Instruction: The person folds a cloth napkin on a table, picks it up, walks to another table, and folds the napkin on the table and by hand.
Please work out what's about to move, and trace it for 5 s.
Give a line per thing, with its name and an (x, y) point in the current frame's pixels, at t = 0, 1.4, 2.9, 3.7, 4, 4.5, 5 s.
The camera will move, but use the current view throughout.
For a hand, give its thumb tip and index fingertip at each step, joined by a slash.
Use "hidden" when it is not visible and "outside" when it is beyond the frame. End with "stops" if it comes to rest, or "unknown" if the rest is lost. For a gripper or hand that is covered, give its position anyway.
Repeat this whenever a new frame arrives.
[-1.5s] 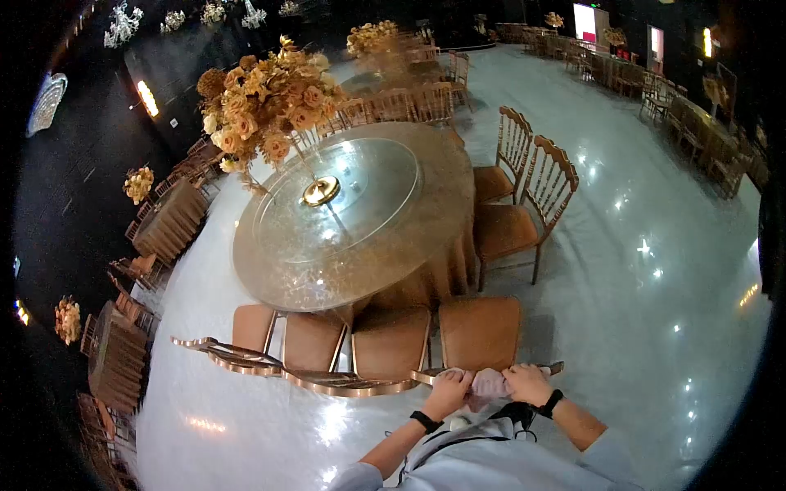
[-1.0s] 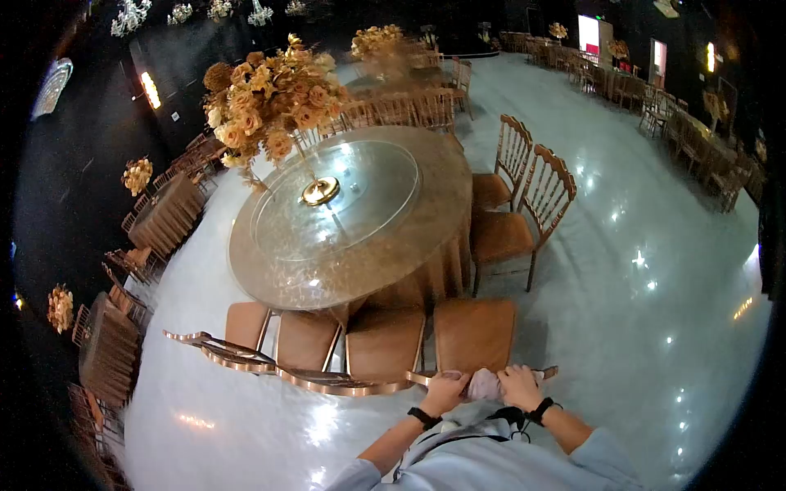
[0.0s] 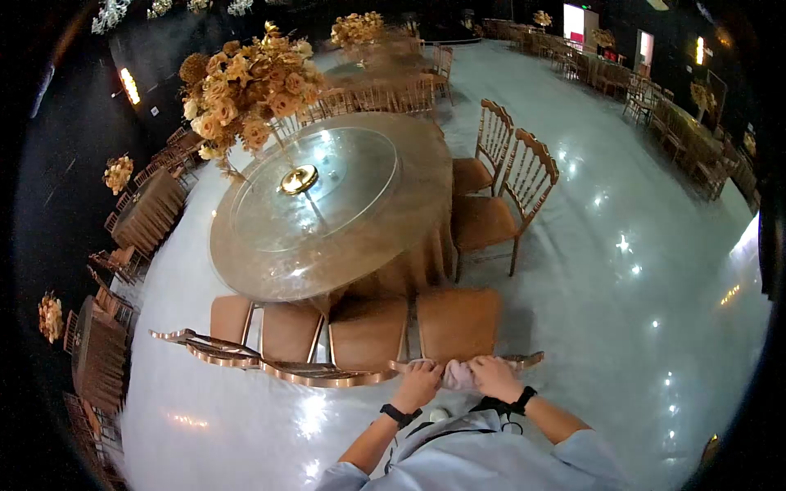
left hand: (440, 380)/(446, 365) (436, 382)/(431, 361) (431, 382)/(426, 363) (435, 383)/(435, 360) (432, 381)/(432, 363) stops
right hand: (481, 378)/(477, 365) (464, 383)/(468, 366) (460, 384)/(466, 364) stops

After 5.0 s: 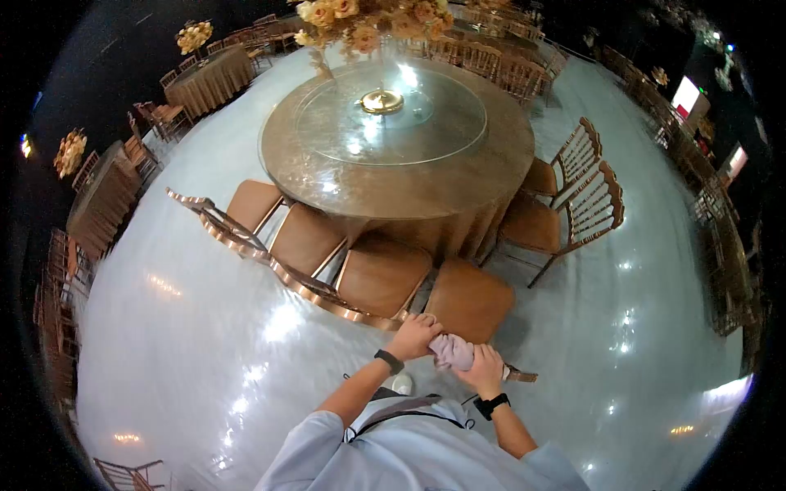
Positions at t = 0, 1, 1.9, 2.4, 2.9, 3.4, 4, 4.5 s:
pale pink cloth napkin: (452, 351) (372, 333) (231, 255) (197, 244) (170, 223) (146, 199) (150, 184) (166, 156)
left hand: (434, 352)/(443, 330) (359, 355)/(348, 327) (222, 281)/(226, 272) (189, 257)/(194, 250) (162, 232)/(167, 224) (141, 206)/(139, 197) (146, 183)/(149, 183) (166, 151)/(169, 151)
right hand: (453, 368)/(471, 352) (399, 340)/(392, 309) (237, 264)/(233, 247) (202, 244)/(201, 233) (172, 224)/(172, 215) (154, 202)/(153, 195) (156, 182)/(156, 178) (166, 159)/(168, 156)

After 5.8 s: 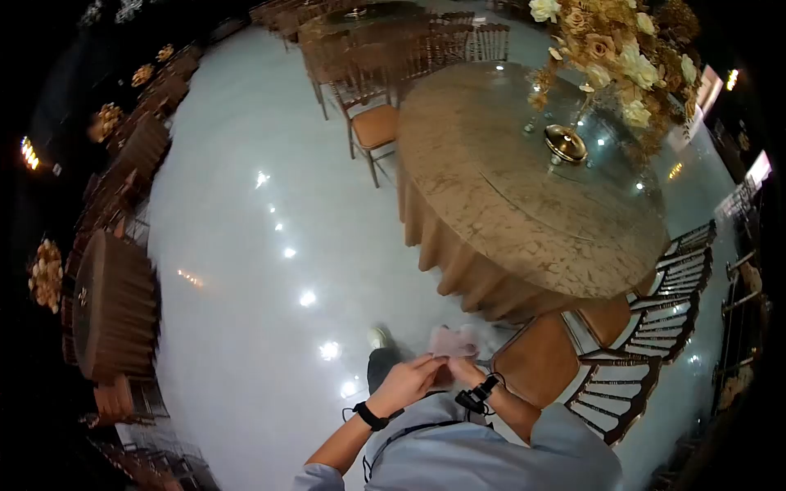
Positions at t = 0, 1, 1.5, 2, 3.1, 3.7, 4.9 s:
pale pink cloth napkin: (453, 342) (485, 205) (453, 190) (463, 174) (452, 182) (452, 182) hidden
left hand: (435, 374)/(446, 359) (338, 219)/(343, 215) (356, 176)/(359, 175) (431, 183)/(443, 179) (419, 178)/(428, 180) (426, 185)/(437, 181) unknown
right hand: (446, 351)/(439, 351) (451, 197)/(462, 197) (416, 191)/(424, 196) (428, 198)/(440, 197) (421, 182)/(441, 182) (426, 187)/(446, 187) unknown

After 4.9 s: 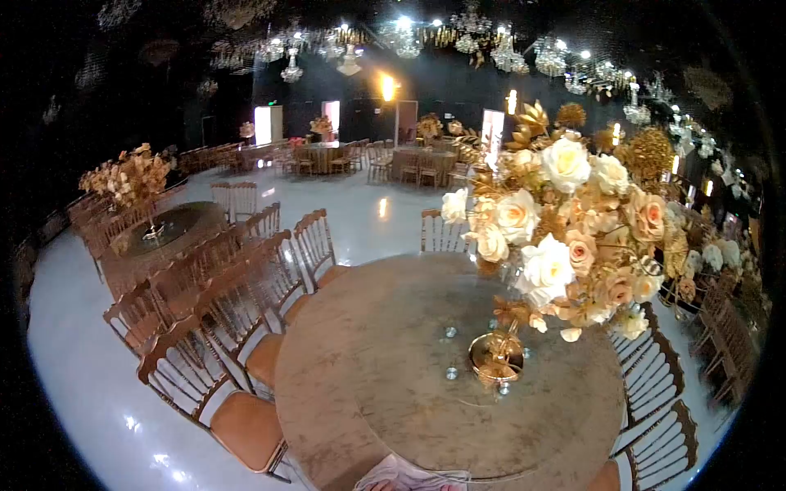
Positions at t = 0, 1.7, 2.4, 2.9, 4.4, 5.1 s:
pale pink cloth napkin: hidden (428, 489) (428, 488) outside outside outside

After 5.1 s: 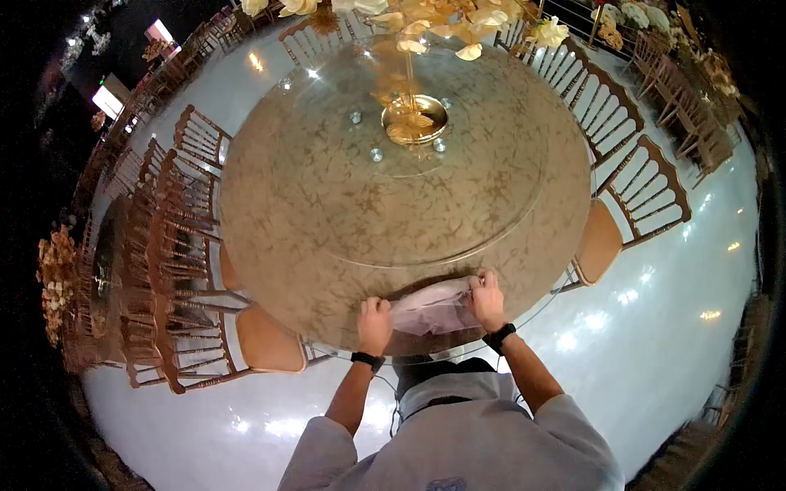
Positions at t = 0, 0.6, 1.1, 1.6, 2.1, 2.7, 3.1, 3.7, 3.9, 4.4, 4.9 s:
pale pink cloth napkin: (432, 308) (432, 302) (427, 271) (428, 265) (422, 259) (416, 252) (415, 251) (411, 247) (405, 249) (390, 244) (385, 246)
left hand: (391, 317)/(390, 311) (413, 335)/(406, 319) (412, 301)/(397, 283) (416, 305)/(404, 286) (413, 293)/(402, 279) (404, 285)/(396, 270) (398, 284)/(387, 269) (401, 267)/(383, 255) (392, 276)/(372, 258) (383, 293)/(381, 290) (382, 284)/(376, 281)
right hand: (473, 297)/(474, 284) (443, 336)/(446, 311) (436, 293)/(444, 279) (442, 302)/(445, 280) (423, 289)/(429, 270) (450, 291)/(455, 268) (445, 279)/(452, 256) (429, 299)/(434, 273) (416, 302)/(420, 274) (388, 294)/(399, 265) (383, 314)/(383, 285)

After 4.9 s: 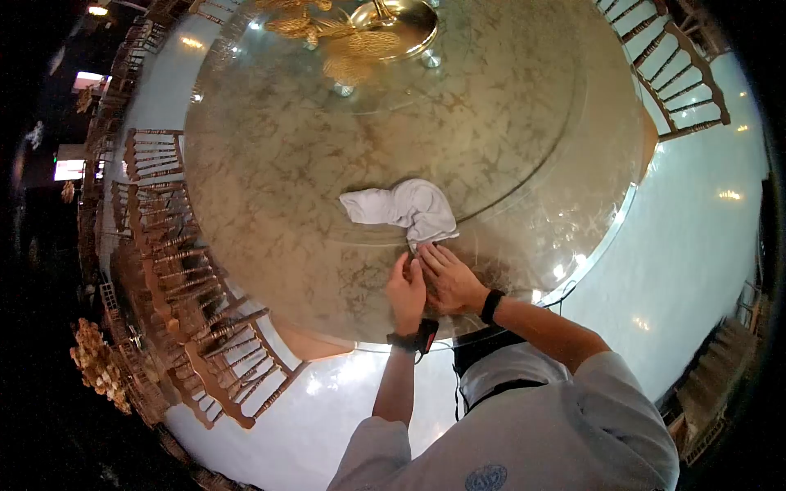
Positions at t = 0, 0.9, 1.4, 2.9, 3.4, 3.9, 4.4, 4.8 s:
pale pink cloth napkin: (405, 209) (410, 271) (437, 280) hidden hidden (471, 280) (564, 298) (667, 327)
left hand: (416, 262)/(406, 256) (445, 331)/(432, 326) (482, 329)/(469, 329) unknown
right hand: (428, 297)/(418, 261) (498, 295)/(513, 299) (527, 301)/(540, 303) unknown

